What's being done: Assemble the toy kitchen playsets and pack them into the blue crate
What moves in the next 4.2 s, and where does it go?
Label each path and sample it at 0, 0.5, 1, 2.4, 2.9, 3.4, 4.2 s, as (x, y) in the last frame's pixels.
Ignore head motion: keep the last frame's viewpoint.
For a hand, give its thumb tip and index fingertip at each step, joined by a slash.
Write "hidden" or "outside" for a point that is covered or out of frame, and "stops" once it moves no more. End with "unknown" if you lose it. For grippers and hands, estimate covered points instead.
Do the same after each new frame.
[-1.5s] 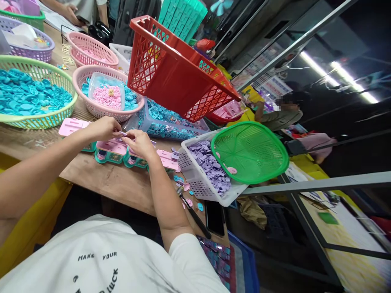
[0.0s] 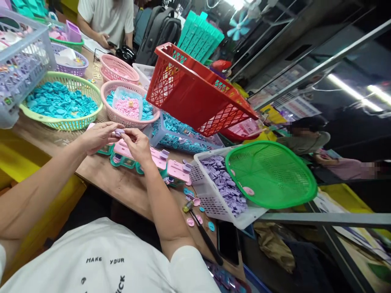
purple plastic toy part: (120, 131) (113, 127) hidden hidden hidden hidden hidden
left hand: (123, 122)/(124, 127) (109, 128)/(113, 128) (108, 125)/(109, 129) unknown
right hand: (120, 132)/(118, 130) (113, 128)/(111, 129) (110, 128)/(108, 130) (177, 128)/(173, 125) (182, 130)/(177, 122) (189, 132)/(185, 124) (185, 129)/(183, 127)

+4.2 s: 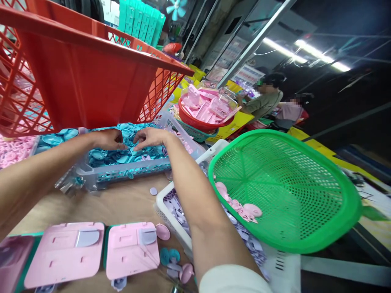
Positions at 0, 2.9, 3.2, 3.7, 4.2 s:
left hand: (129, 150)/(120, 147) (130, 158)/(143, 155) (122, 152)/(128, 143) (126, 149)/(128, 143) (132, 141)/(130, 138)
right hand: (135, 152)/(134, 146) (156, 128)/(156, 129) unknown

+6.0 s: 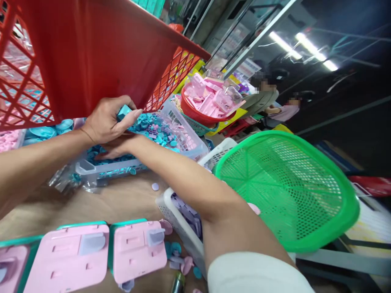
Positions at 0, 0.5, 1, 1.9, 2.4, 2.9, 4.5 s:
blue plastic toy part: (125, 112) (133, 122) (119, 105) hidden hidden (124, 113) (126, 112)
left hand: (142, 113)/(136, 117) (147, 126)/(137, 124) (133, 100)/(124, 110) (137, 155)/(126, 156) (123, 164)/(114, 165) (138, 110)/(124, 120) (130, 94)/(116, 112)

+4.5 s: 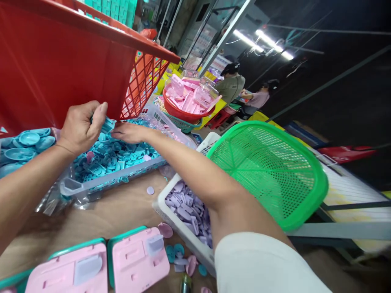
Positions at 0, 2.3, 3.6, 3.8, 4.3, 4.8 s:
blue plastic toy part: hidden hidden outside outside (131, 258) (135, 264)
blue plastic toy part: (108, 125) (123, 139) outside stops
blue plastic toy part: hidden (106, 149) outside outside outside outside
left hand: (108, 107)/(97, 126) (122, 141)/(112, 142) outside outside (130, 253)/(132, 223) (128, 254)/(134, 225)

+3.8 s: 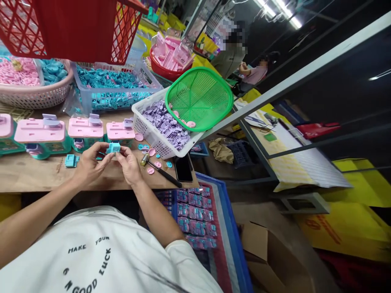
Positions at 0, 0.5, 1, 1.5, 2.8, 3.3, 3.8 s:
blue plastic toy part: (114, 147) (115, 118) (115, 119) (116, 124) (118, 127) stops
blue plastic toy part: (98, 155) (98, 155) (98, 155) (98, 155) (98, 150) (79, 117) (81, 123)
left hand: (112, 155)/(110, 148) (115, 121)/(118, 119) (115, 124)/(119, 119) (115, 120)/(116, 120) (95, 153)/(100, 147) (75, 115)/(72, 112) (78, 123)/(70, 124)
right hand: (117, 152)/(117, 148) (121, 121)/(117, 116) (119, 122)/(117, 120) (119, 118)/(119, 121) (96, 154)/(97, 152) (80, 115)/(78, 116) (76, 119)/(75, 120)

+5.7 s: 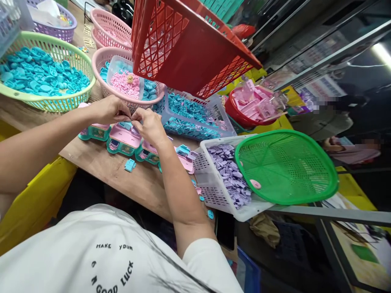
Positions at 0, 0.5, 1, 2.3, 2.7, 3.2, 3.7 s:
blue plastic toy part: (130, 165) (130, 165) (130, 164) (86, 106) (86, 109) stops
left hand: (130, 120)/(130, 121) (127, 122)/(126, 120) (128, 166)/(128, 164) (86, 107)/(85, 107) (47, 74)/(52, 72) (63, 93)/(65, 91) (60, 87)/(63, 84)
right hand: (133, 122)/(130, 121) (132, 123)/(128, 125) (131, 171)/(132, 171) (89, 113)/(97, 115) (74, 76)/(73, 80) (72, 94)/(68, 89) unknown

